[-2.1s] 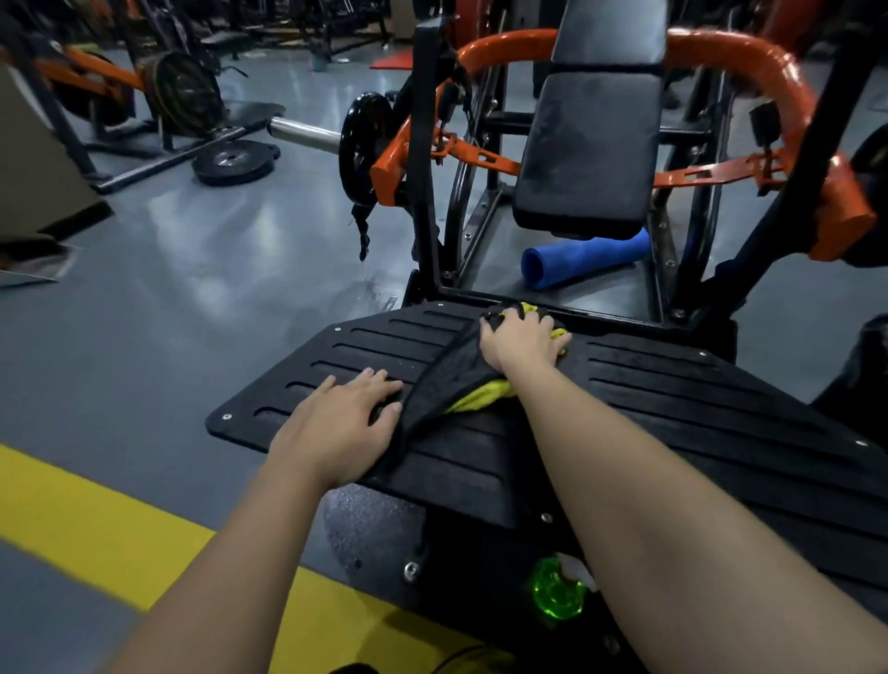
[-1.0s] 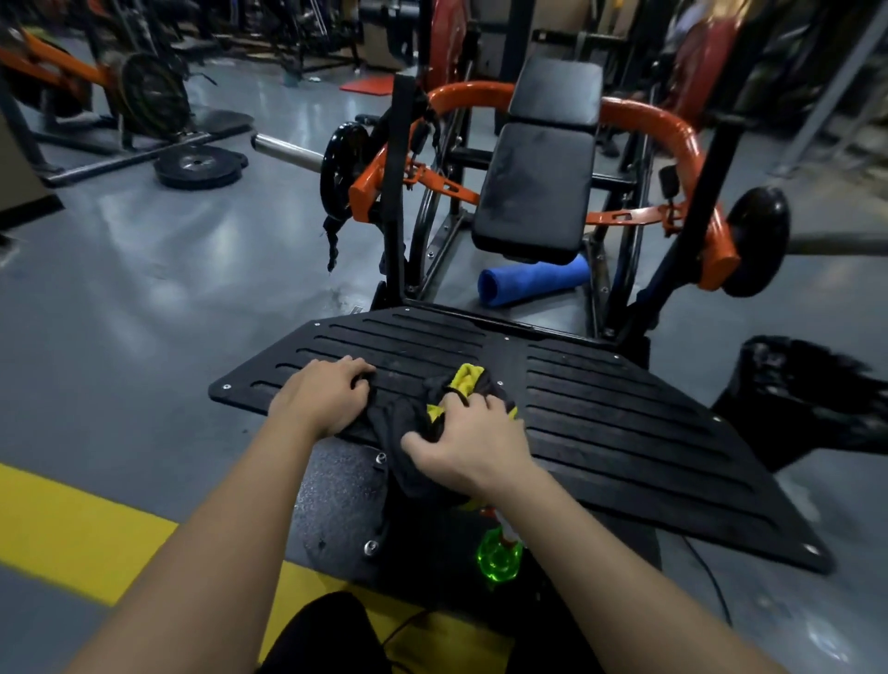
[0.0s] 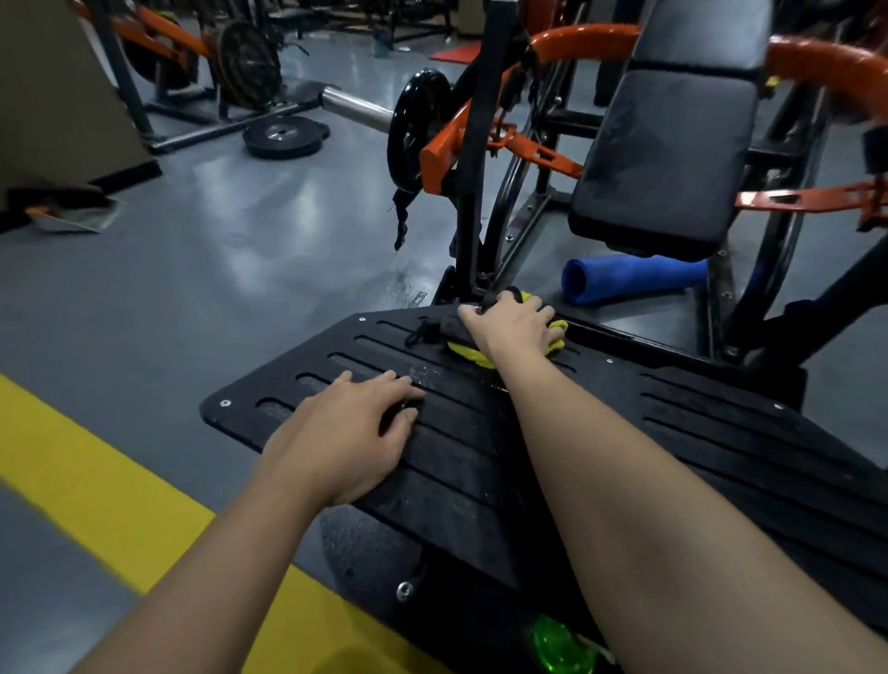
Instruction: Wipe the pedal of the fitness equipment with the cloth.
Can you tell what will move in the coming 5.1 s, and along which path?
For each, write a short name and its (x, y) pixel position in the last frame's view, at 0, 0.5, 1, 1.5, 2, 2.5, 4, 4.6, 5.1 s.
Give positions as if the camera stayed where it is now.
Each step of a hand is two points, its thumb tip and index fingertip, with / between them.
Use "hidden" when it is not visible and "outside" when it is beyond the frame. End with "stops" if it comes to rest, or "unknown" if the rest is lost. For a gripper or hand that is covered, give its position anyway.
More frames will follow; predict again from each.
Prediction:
black and yellow cloth: (486, 333) (480, 345) (463, 444) (466, 427) (463, 351) (469, 316) (411, 350) (393, 327) (376, 417)
left hand: (415, 406)/(425, 386) (409, 403)/(422, 390) (396, 411)/(409, 407) (349, 407)/(351, 389) (339, 370)/(338, 352) (340, 380)/(336, 357) (307, 372)/(327, 359) stops
right hand: (468, 306)/(505, 311) (471, 337)/(506, 331) (434, 488)/(495, 454) (439, 444)/(497, 417) (473, 335)/(509, 320) (469, 307)/(501, 307) (401, 328)/(442, 321) (386, 311)/(411, 299) (374, 435)/(385, 397)

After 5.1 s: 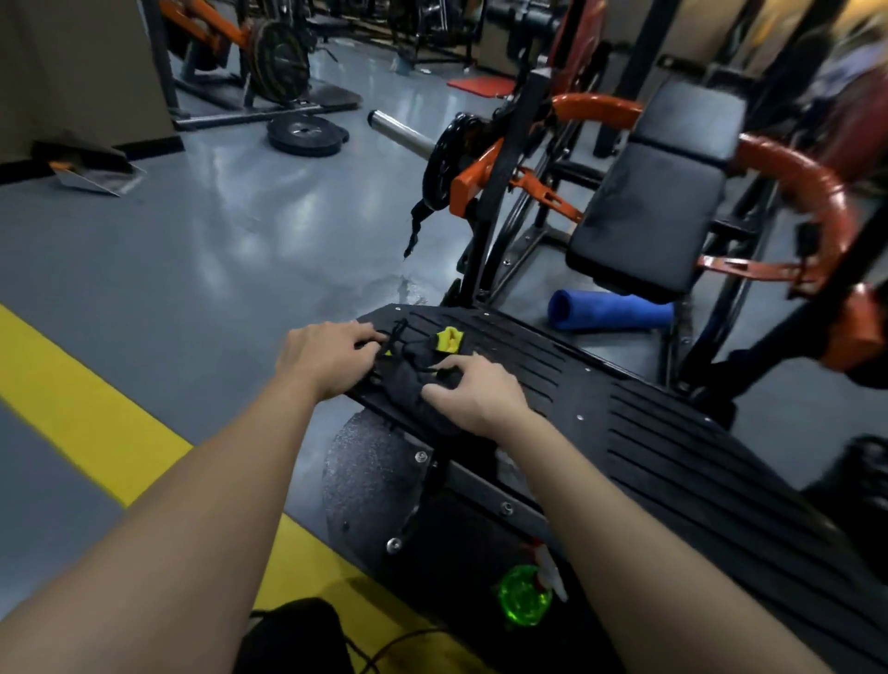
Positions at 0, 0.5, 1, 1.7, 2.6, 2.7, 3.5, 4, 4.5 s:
black and yellow cloth: (423, 375) (417, 363) (402, 314) (430, 375) (382, 405) (379, 400) (388, 323) (377, 327) (347, 370)
left hand: (374, 341)/(386, 334) (377, 328)/(372, 338) (374, 323)/(372, 328) (377, 321)/(375, 325) (368, 317)/(370, 303) (375, 301)/(369, 303) (376, 303)/(356, 307) (334, 318)/(335, 319) (332, 304)/(334, 319)
right hand: (424, 385)/(428, 364) (411, 346)/(433, 321) (389, 296)/(395, 289) (428, 365)/(429, 353) (373, 372)/(376, 352) (365, 361)/(365, 342) (351, 302)/(363, 294) (341, 306)/(362, 299) (332, 373)/(326, 354)

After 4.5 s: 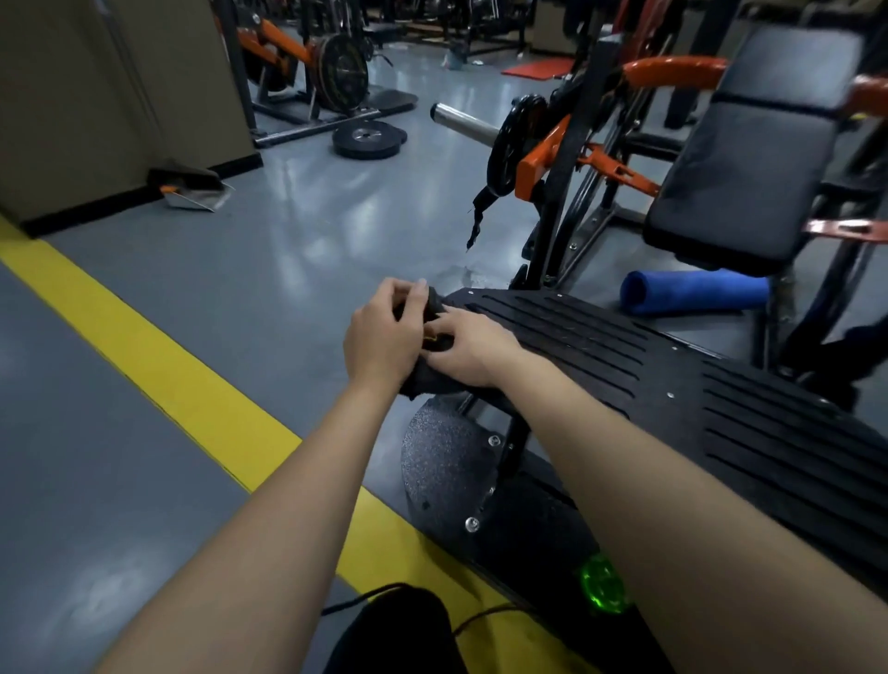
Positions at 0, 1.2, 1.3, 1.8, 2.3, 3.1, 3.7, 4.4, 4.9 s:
black and yellow cloth: (433, 347) (464, 379) (538, 392) (669, 401) (684, 450) (717, 504) (701, 482) outside (721, 494)
left hand: (420, 284)/(420, 299) (404, 264)/(403, 273) (468, 268)/(465, 277) (584, 340)/(569, 349) (579, 361)/(557, 384) (709, 412)/(674, 392) (710, 388)/(687, 362) (696, 418)/(675, 415) (713, 413)/(687, 396)
right hand: (420, 350)/(412, 334) (458, 365)/(449, 344) (542, 382)/(529, 358) (665, 383)/(738, 337) (675, 435)/(704, 402) (730, 449)/(759, 454) (695, 433)/(706, 410) outside (709, 434)/(728, 415)

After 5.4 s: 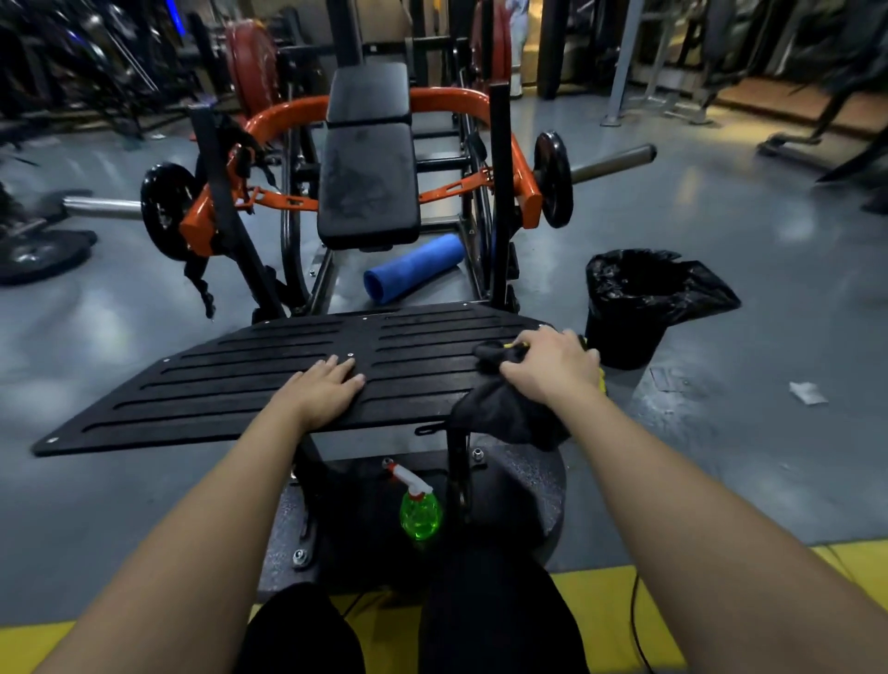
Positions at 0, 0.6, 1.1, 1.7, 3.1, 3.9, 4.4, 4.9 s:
black and yellow cloth: (524, 396) (391, 398) (380, 363) (459, 373) (391, 354) (430, 386) (390, 348) (472, 347)
left hand: (359, 376)/(348, 356) (337, 355)/(344, 356) (344, 347)/(331, 343) (356, 365)/(338, 354) (345, 359)/(336, 362) (350, 349)/(338, 347) (347, 358)/(345, 343) (360, 353)/(346, 342)
right hand: (505, 363)/(512, 352) (363, 376)/(385, 359) (357, 339)/(363, 330) (454, 345)/(461, 336) (362, 335)/(368, 327) (418, 366)/(437, 355) (353, 336)/(358, 326) (458, 318)/(461, 310)

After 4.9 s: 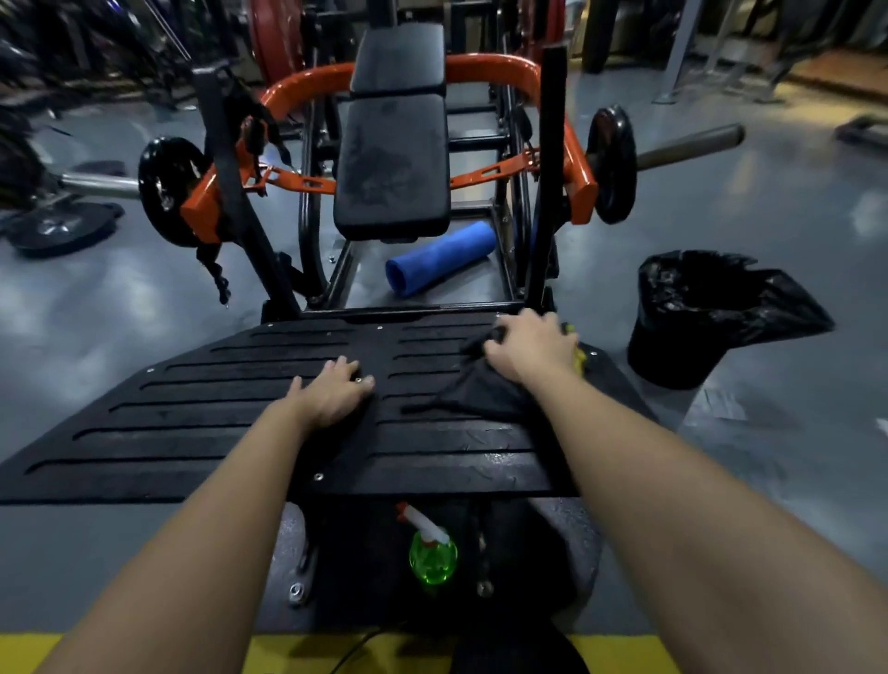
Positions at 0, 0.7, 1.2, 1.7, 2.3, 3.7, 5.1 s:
black and yellow cloth: (506, 378) (421, 368) (424, 358) (525, 358) (410, 347) (399, 337) (405, 402)
right hand: (491, 342)/(495, 329) (383, 352)/(390, 341) (401, 335)/(402, 326) (512, 345)/(519, 332) (393, 331)/(400, 322) (377, 331)/(379, 321) (367, 384)/(393, 379)

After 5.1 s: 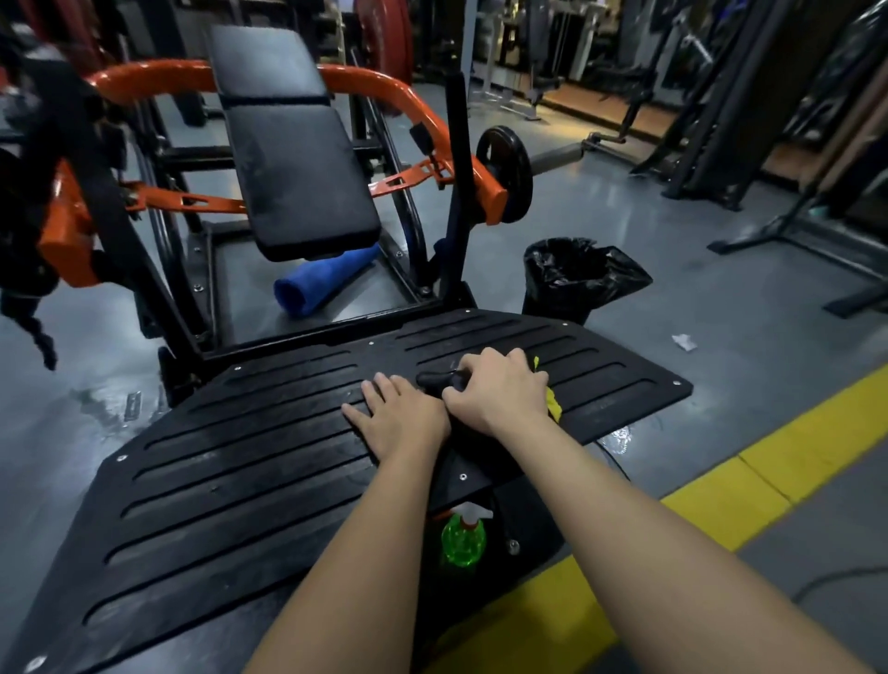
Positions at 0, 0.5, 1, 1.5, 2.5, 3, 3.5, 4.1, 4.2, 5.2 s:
black and yellow cloth: (486, 393) (483, 389) (479, 401) (387, 495) (327, 516) (375, 494) (97, 564) (389, 461) (390, 460) (185, 504)
left hand: (412, 392)/(387, 372) (413, 389)/(390, 373) (229, 455)/(219, 447) (121, 558)/(22, 578) (49, 579)/(37, 594) outside/(26, 607) outside/(2, 592) (39, 594)/(39, 622) (40, 578)/(21, 599) (44, 562)/(28, 597)
right hand: (448, 388)/(457, 379) (443, 384)/(455, 370) (438, 388)/(454, 374) (354, 514)/(356, 475) (291, 521)/(262, 487) (331, 485)/(329, 457) outside (366, 450)/(356, 425) (370, 440)/(362, 417) (143, 492)/(143, 461)

